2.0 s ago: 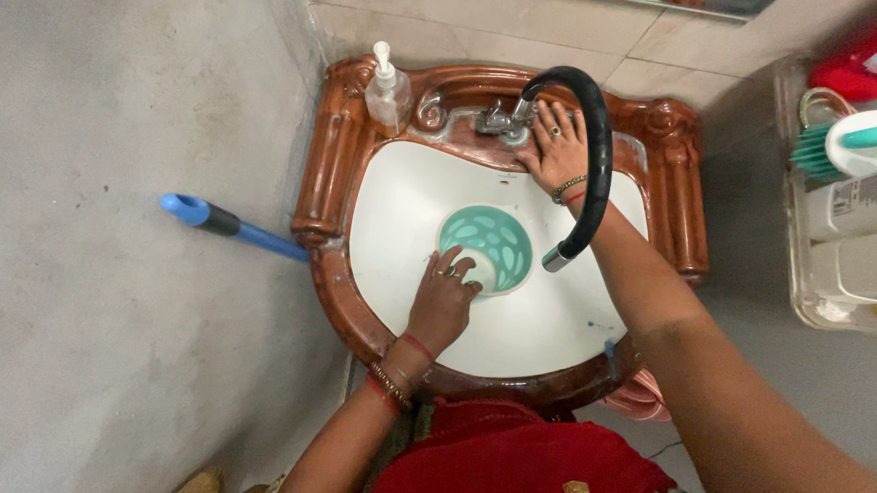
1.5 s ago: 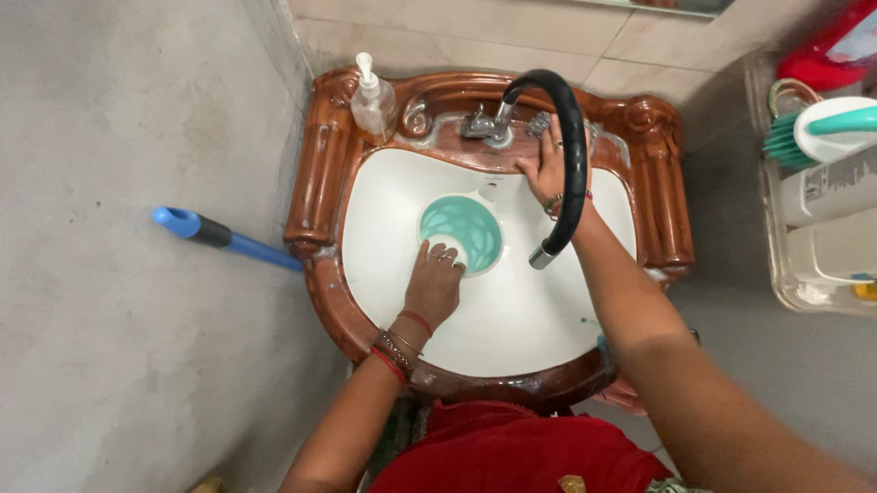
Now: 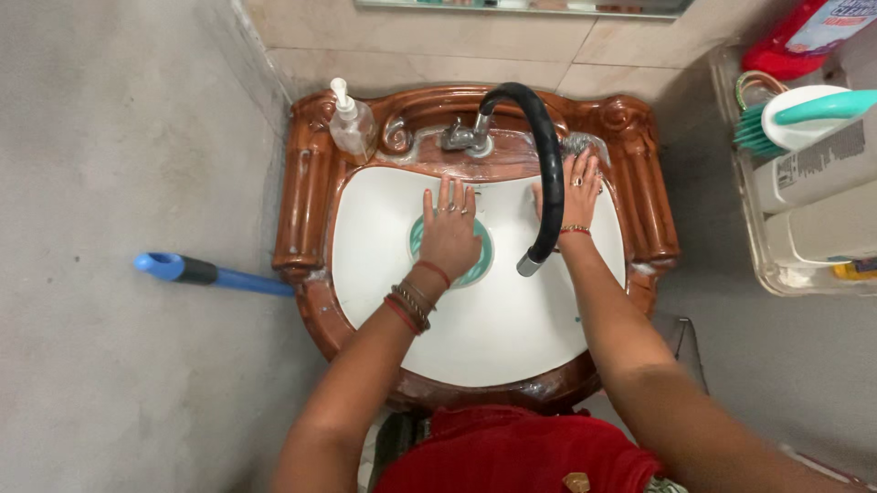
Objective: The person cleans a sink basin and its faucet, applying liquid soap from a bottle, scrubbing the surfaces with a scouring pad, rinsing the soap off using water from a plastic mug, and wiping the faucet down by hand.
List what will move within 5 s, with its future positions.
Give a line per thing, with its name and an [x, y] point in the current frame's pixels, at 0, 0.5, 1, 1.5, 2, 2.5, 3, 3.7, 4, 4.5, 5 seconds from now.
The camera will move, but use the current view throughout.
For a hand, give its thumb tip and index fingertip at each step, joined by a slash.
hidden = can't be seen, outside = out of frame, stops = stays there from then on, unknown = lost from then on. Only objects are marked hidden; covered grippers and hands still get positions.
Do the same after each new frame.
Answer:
grey steel scouring pad: [580, 148] [588, 138] [662, 167] [667, 182] [654, 154] [580, 130] [570, 107] [599, 96] [547, 90] [589, 136] [670, 178]
left hand: [477, 236]/[468, 187] [484, 194]/[486, 159] [485, 190]/[486, 156] [486, 185]/[486, 152] [486, 189]/[488, 153] [488, 189]/[488, 155] [487, 192]/[489, 156] [491, 187]/[494, 152] stops
right hand: [532, 186]/[566, 152] [560, 157]/[586, 139] [629, 195]/[660, 169] [620, 204]/[670, 182] [616, 186]/[657, 157] [559, 156]/[577, 131] [560, 132]/[574, 110] [586, 114]/[599, 99] [538, 110]/[547, 101] [579, 164]/[593, 137] [630, 209]/[677, 181]

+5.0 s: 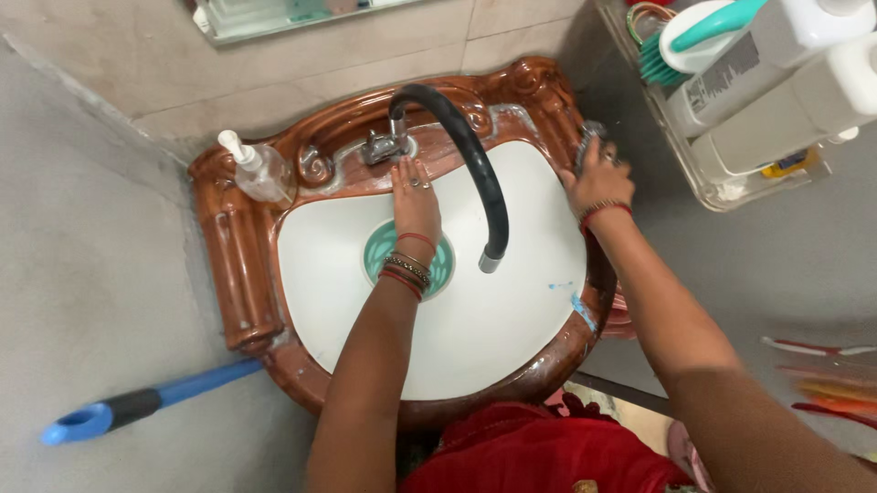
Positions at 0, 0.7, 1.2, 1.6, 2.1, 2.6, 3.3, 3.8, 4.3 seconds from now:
teal and white spotted plastic mug: [407, 259] [407, 259] [417, 273] [395, 272] [409, 358] [449, 462] outside outside outside
grey steel scouring pad: [591, 138] [601, 159] [607, 239] [542, 345] [564, 344] [571, 343] [602, 296] [585, 277] [569, 260]
left hand: [427, 195]/[417, 158] [424, 196]/[418, 155] [425, 273]/[408, 239] [411, 315]/[410, 315] [455, 433]/[451, 422] outside outside outside outside
right hand: [562, 179]/[598, 139] [559, 189]/[614, 158] [624, 262]/[610, 246] [543, 364]/[530, 350] [574, 370]/[560, 348] [582, 375]/[568, 343] [613, 325]/[591, 291] [413, 463]/[398, 443] [585, 283]/[567, 257]

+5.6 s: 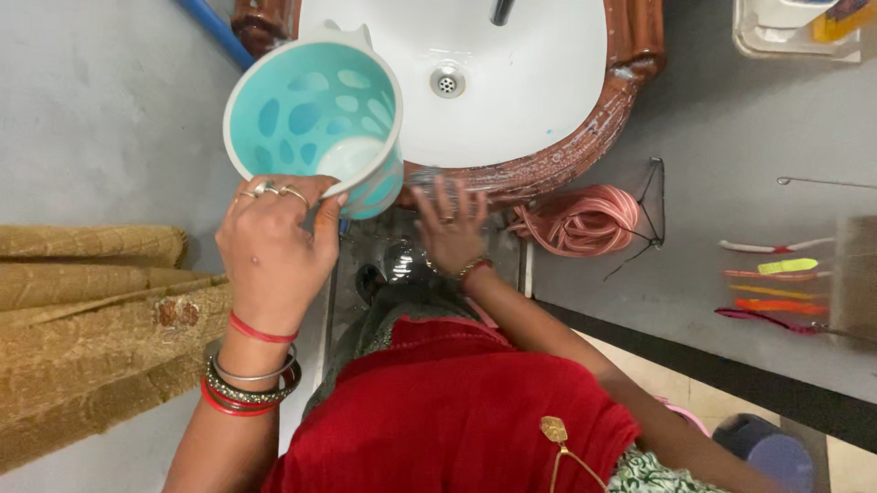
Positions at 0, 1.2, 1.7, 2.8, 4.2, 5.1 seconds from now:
teal and white spotted plastic mug: [318, 127] [216, 242] [246, 235] [230, 198] [212, 115] [227, 89]
grey steel scouring pad: [436, 185] [353, 164] [270, 120] hidden hidden outside
left hand: [333, 193]/[330, 183] [229, 310]/[228, 300] [253, 303]/[257, 290] [241, 260]/[238, 252] [248, 185]/[240, 175] [255, 162]/[245, 149]
right hand: [416, 221]/[417, 187] [396, 188]/[393, 181] [300, 131]/[279, 136] [343, 163]/[312, 154] outside outside

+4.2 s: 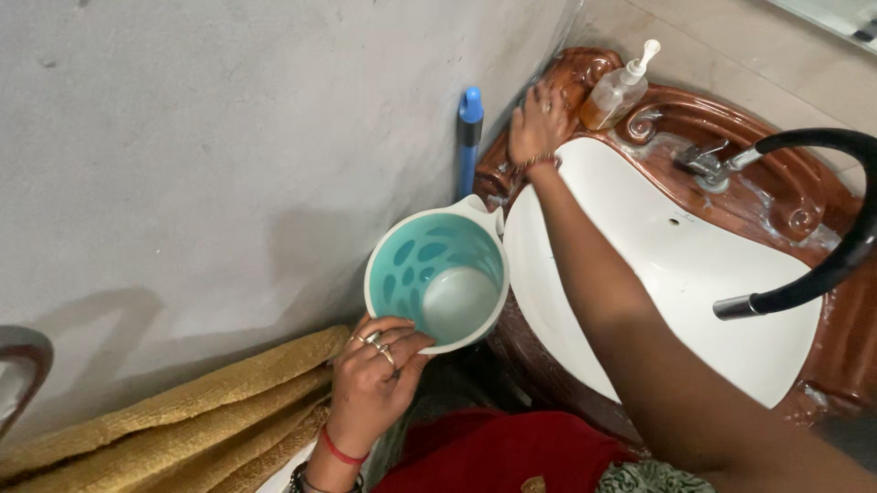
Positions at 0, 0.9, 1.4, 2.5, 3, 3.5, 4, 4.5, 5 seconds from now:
teal and white spotted plastic mug: [438, 279] [466, 275] [455, 275] [480, 264] [489, 272] [519, 274] [526, 264] [537, 255] [584, 232]
grey steel scouring pad: hidden [615, 131] [624, 269] [587, 113] [648, 157] [666, 170] [662, 144] [738, 218] [767, 219]
clear pump bottle of liquid soap: [614, 95] [619, 94] [608, 237] hidden [633, 277] stops
left hand: [426, 352]/[427, 343] [446, 342]/[448, 333] [438, 343]/[442, 331] [456, 330]/[461, 318] [457, 334]/[462, 322] [481, 329]/[488, 319] [491, 320]/[499, 312] [502, 315]/[514, 309] [542, 290]/[558, 282]
right hand: [518, 114]/[533, 93] [594, 96]/[661, 66] [596, 251]/[613, 213] [558, 140]/[587, 118] [649, 184]/[647, 159] [636, 194]/[659, 175] [612, 148]/[657, 140] [712, 198]/[731, 191] [765, 220]/[759, 186]

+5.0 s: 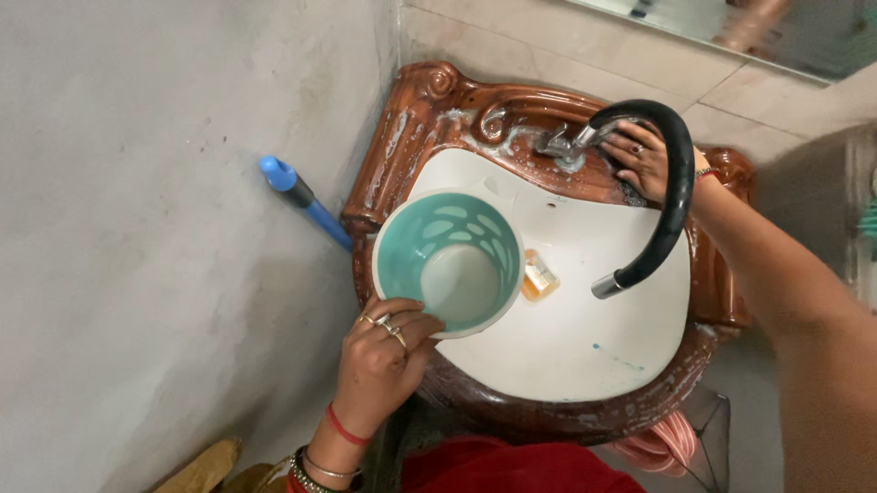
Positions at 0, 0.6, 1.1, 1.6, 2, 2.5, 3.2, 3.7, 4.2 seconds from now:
teal and white spotted plastic mug: [448, 263] [458, 232] [441, 158] [445, 82] [478, 96] [465, 107] [469, 105] [465, 91] [472, 88]
grey steel scouring pad: [625, 171] [632, 100] [623, 154] [561, 178] [626, 172] [517, 265] [486, 332] [406, 279] hidden
left hand: [427, 335]/[437, 324] [443, 301]/[447, 293] [434, 225]/[441, 221] [443, 136]/[447, 127] [460, 151]/[469, 109] [453, 151]/[470, 140] [455, 144]/[472, 129] [460, 133]/[481, 119] [457, 129]/[475, 117]
right hand: [624, 172]/[609, 144] [629, 141]/[597, 137] [587, 191]/[589, 154] [501, 210]/[529, 171] [605, 210]/[598, 172] [534, 274]/[535, 251] [504, 365]/[487, 332] [435, 331]/[412, 283] [421, 204]/[444, 168]

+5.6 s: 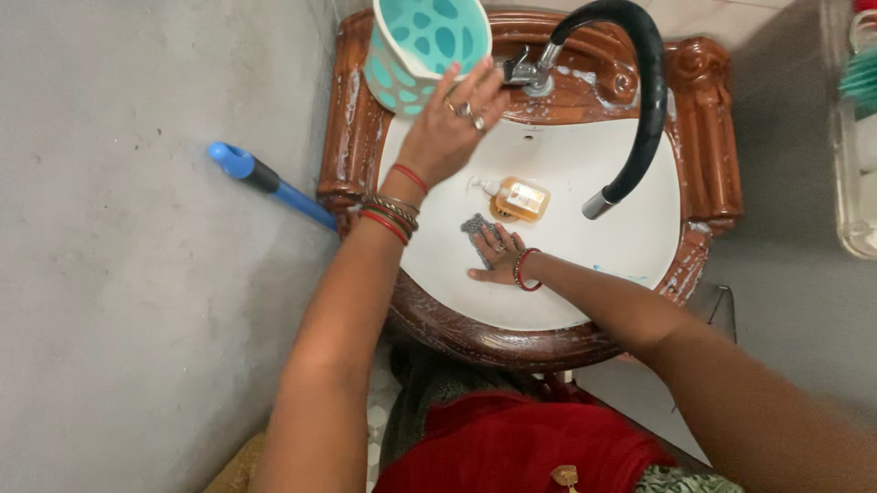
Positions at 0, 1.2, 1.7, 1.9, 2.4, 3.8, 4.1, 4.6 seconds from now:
grey steel scouring pad: [478, 230] [493, 184] [413, 109] [412, 112] [411, 121] [467, 129] [589, 156] [604, 152]
clear pump bottle of liquid soap: [518, 199] [398, 238] [406, 243] [412, 239] [433, 237] [432, 242] [430, 245] [432, 253]
left hand: [480, 115]/[507, 90] [408, 246]/[414, 210] [413, 268]/[425, 230] [424, 260]/[435, 225] [430, 259]/[450, 222] [426, 258]/[445, 221] [426, 260]/[442, 223] [426, 267]/[440, 228]
right hand: [470, 275]/[475, 237] [485, 222]/[491, 183] [360, 158]/[379, 124] [460, 303]/[436, 272] [418, 164]/[418, 125] [493, 156]/[468, 137] [587, 191]/[574, 163] [612, 192]/[612, 154]

